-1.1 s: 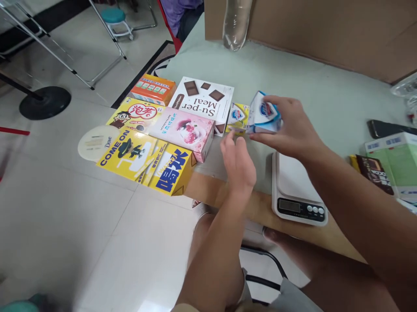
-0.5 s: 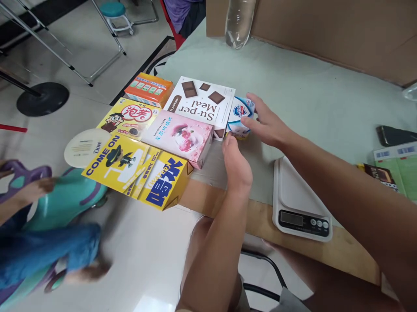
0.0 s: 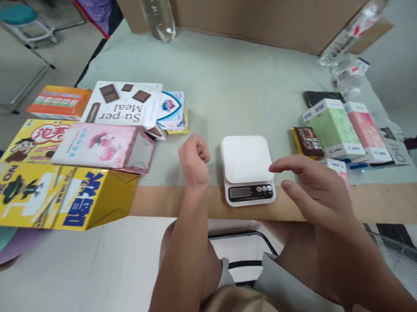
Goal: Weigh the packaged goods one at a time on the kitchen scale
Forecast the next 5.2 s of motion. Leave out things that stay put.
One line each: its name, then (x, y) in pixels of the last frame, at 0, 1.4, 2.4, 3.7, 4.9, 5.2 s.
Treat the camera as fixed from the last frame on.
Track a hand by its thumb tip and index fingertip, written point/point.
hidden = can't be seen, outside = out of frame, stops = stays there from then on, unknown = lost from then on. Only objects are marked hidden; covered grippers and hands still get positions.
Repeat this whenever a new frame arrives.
pink and white toothpaste box: (336, 169) (387, 184) (259, 153) (158, 174) (154, 176) (154, 176)
green and white toothpaste box: (336, 128) (336, 128) (336, 128) (336, 128) (343, 124) (371, 115)
left hand: (197, 131)/(192, 157) (369, 220)/(356, 183) (230, 164)/(230, 166) outside (342, 138)/(338, 143) (366, 139)/(366, 138)
right hand: (278, 180)/(272, 173) (405, 196)/(395, 195) (242, 182)/(244, 148) (156, 209)/(157, 173) (348, 160)/(348, 143) (362, 166)/(372, 139)

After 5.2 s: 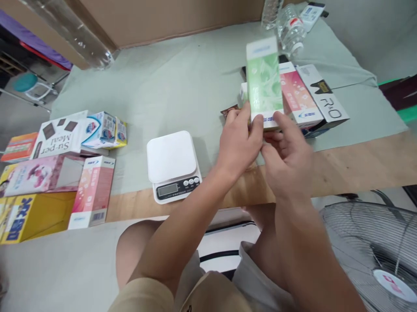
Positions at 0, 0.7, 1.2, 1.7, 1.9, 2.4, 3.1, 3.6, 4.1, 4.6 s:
green and white toothpaste box: (264, 83) (159, 165) (126, 168) (57, 208) (36, 217) (85, 197) (82, 196) (81, 189) stops
left hand: (262, 112)/(267, 111) (149, 183)/(151, 171) (121, 194)/(129, 173) (33, 237)/(16, 226) outside outside outside (108, 227)/(106, 225) (285, 107)/(281, 104) (286, 76)/(284, 65)
right hand: (263, 144)/(270, 110) (179, 197)/(179, 168) (149, 204)/(131, 182) (82, 233)/(81, 218) (79, 234)/(81, 216) (98, 230)/(80, 217) (92, 235)/(78, 209) (136, 206)/(127, 200) (291, 131)/(298, 129) (300, 122)/(299, 129)

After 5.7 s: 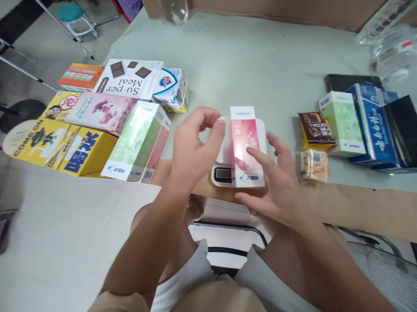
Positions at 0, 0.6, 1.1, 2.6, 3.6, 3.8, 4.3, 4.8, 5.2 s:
pink and white toothpaste box: (247, 146) (189, 154) (174, 152) (171, 146) (169, 141) stops
silver and black R&O toothpaste box: (403, 130) (403, 130) (403, 130) (403, 130) (403, 130) (416, 127) outside (245, 145) (246, 146)
left hand: (221, 116)/(221, 119) (85, 148)/(102, 158) (52, 199)/(96, 192) (111, 186)/(120, 176) outside outside outside unknown
right hand: (234, 188)/(242, 153) (188, 191)/(168, 183) (172, 185)/(158, 168) (173, 182)/(161, 165) outside outside outside (239, 177)/(254, 144) (230, 179)/(237, 145)

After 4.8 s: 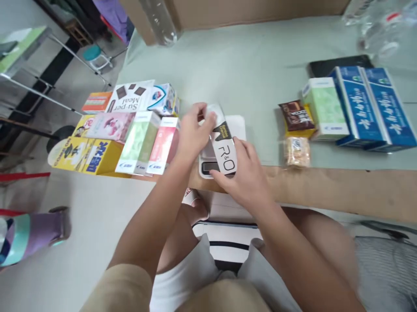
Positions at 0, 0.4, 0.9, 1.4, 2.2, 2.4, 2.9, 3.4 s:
silver and black R&O toothpaste box: (222, 140) (218, 140) (162, 142) (155, 148) (156, 148) (154, 149) (154, 148) (154, 146)
right hand: (217, 168)/(230, 138) (212, 171)/(215, 141) (167, 174)/(161, 154) (159, 181)/(155, 154) (155, 178)/(152, 158) (153, 179)/(149, 159) (152, 180)/(147, 160) (226, 162)/(231, 143)

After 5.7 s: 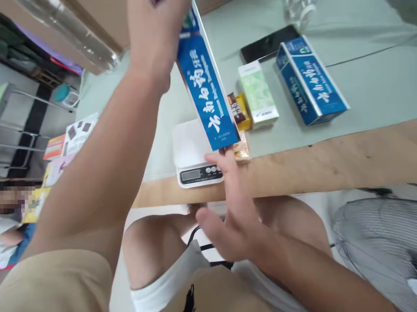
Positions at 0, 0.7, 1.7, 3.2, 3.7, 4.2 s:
blue toothpaste box: (205, 80) (174, 143) hidden (131, 168) stops
blue toothpaste box: (311, 80) (311, 80) hidden (299, 81) (315, 76) (230, 82)
left hand: (184, 40)/(173, 19) (139, 147)/(144, 135) (106, 255)/(106, 244) (287, 150)/(282, 161) unknown
right hand: (201, 199)/(206, 155) (186, 198)/(182, 173) unknown

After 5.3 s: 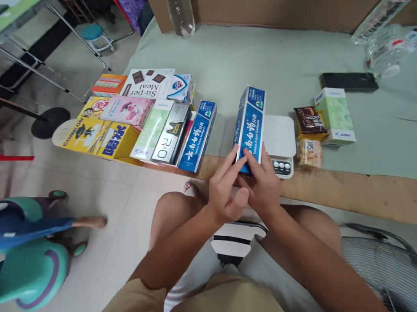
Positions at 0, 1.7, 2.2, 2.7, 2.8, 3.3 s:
blue toothpaste box: (250, 128) (217, 134) stops
green and white toothpaste box: (336, 115) (336, 115) (351, 109) (398, 82) (355, 88) (286, 122)
left hand: (249, 191)/(252, 155) (376, 151)/(361, 149) (398, 131)/(356, 127) (410, 148)/(385, 127) (365, 155)/(352, 128) (280, 152)/(273, 131)
right hand: (236, 170)/(240, 150) (344, 135)/(357, 122) unknown

